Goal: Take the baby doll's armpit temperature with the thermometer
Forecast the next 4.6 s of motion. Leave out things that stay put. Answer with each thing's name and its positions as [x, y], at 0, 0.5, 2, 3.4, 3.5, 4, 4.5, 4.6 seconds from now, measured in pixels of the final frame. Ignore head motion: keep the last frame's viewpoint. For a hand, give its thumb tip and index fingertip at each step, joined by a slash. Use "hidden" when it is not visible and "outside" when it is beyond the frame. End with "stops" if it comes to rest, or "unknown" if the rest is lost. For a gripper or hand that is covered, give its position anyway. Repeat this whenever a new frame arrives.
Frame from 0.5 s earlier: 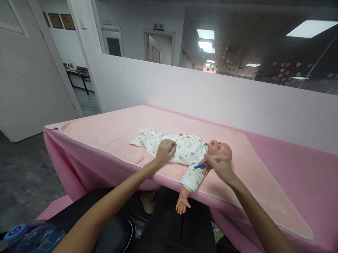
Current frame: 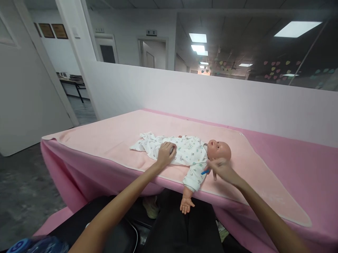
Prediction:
thermometer with blue end: [210, 169] [206, 166] [222, 176] stops
left hand: [174, 149]/[176, 150] [174, 149]/[176, 150] [198, 147]/[200, 147] stops
right hand: [213, 158]/[212, 168] [220, 151]/[214, 167] [202, 146]/[198, 140] stops

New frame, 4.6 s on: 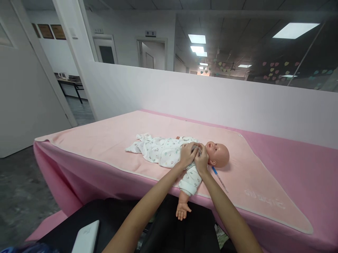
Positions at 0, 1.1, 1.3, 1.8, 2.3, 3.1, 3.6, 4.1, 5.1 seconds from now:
left hand: [197, 148]/[199, 147] [187, 149]/[188, 150] [187, 148]/[189, 149] [188, 148]/[191, 148] [186, 148]/[189, 151] [178, 152]/[179, 152] [177, 148]/[179, 148] [175, 148]/[178, 148] [174, 148]/[176, 150]
right hand: [198, 150]/[197, 144] [195, 153]/[190, 149] [192, 151]/[189, 151] [192, 149]/[191, 150] [191, 149]/[190, 150] [191, 148]/[190, 151] [191, 149]/[189, 151] [178, 149]/[177, 150] [179, 147]/[177, 149]

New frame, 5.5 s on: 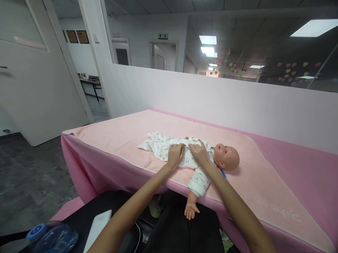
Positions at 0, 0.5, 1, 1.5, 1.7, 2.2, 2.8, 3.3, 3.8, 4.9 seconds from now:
thermometer with blue end: [224, 176] [224, 176] [231, 182] [232, 182] [232, 183] [229, 159] hidden hidden hidden hidden
left hand: [184, 147]/[185, 147] [197, 140]/[197, 141] [202, 152]/[202, 150] [196, 139]/[194, 142] [196, 133]/[197, 132] [201, 127]/[203, 130] [201, 127]/[204, 130] [200, 130]/[203, 131] [181, 135]/[182, 138] [200, 138]/[200, 136]
right hand: [194, 148]/[189, 148] [238, 184]/[234, 182] [237, 189]/[235, 188] [233, 191]/[235, 192] [235, 191]/[235, 193] [235, 167]/[232, 167] [206, 138]/[207, 136] [204, 135]/[206, 130] unknown

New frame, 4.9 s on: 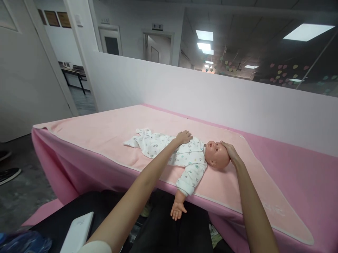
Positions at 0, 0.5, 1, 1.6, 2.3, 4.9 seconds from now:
left hand: [192, 136]/[192, 133] [192, 138]/[185, 139] [191, 138]/[183, 138] [190, 138]/[183, 138] [191, 138]/[183, 139] [194, 133]/[193, 138]
right hand: [220, 142]/[216, 144] [228, 146]/[213, 147] unknown

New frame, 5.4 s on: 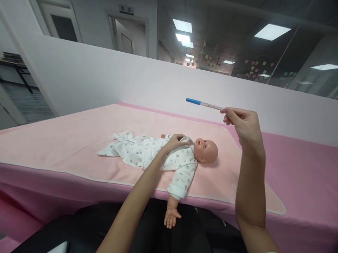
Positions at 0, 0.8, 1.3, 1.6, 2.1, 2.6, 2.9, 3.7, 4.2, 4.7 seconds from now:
thermometer with blue end: [206, 105] [205, 103] [199, 110] [200, 116] [210, 169] [212, 173] stops
left hand: [191, 143]/[190, 140] [188, 139]/[188, 141] [189, 140]/[189, 140] [189, 140]/[188, 140] [187, 138]/[188, 139] [186, 140]/[187, 140] [185, 140]/[186, 140] [188, 146]/[188, 145] stops
right hand: [226, 109]/[222, 114] [225, 110]/[220, 113] [218, 117]/[217, 112] [218, 124]/[218, 118] [220, 172]/[218, 169] [214, 165]/[210, 161] [188, 149]/[183, 144] [189, 148]/[186, 144] stops

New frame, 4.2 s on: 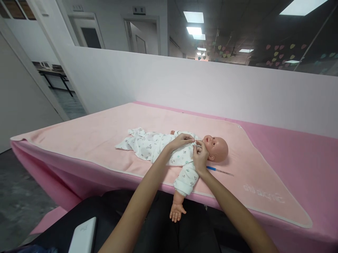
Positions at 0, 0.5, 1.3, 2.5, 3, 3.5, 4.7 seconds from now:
doll's white patterned onesie: [175, 151] [175, 152] [173, 151] [168, 151] stops
left hand: [195, 141]/[196, 143] [194, 143]/[196, 141] [170, 152]/[173, 149] [180, 146]/[184, 140] [180, 147]/[184, 143] [180, 147]/[184, 142] [182, 147]/[183, 145]
right hand: [195, 146]/[195, 141] [196, 145]/[193, 142] [185, 146]/[183, 147] [185, 147]/[186, 146] [186, 147]/[184, 147] [186, 148]/[184, 147] [186, 146]/[184, 143]

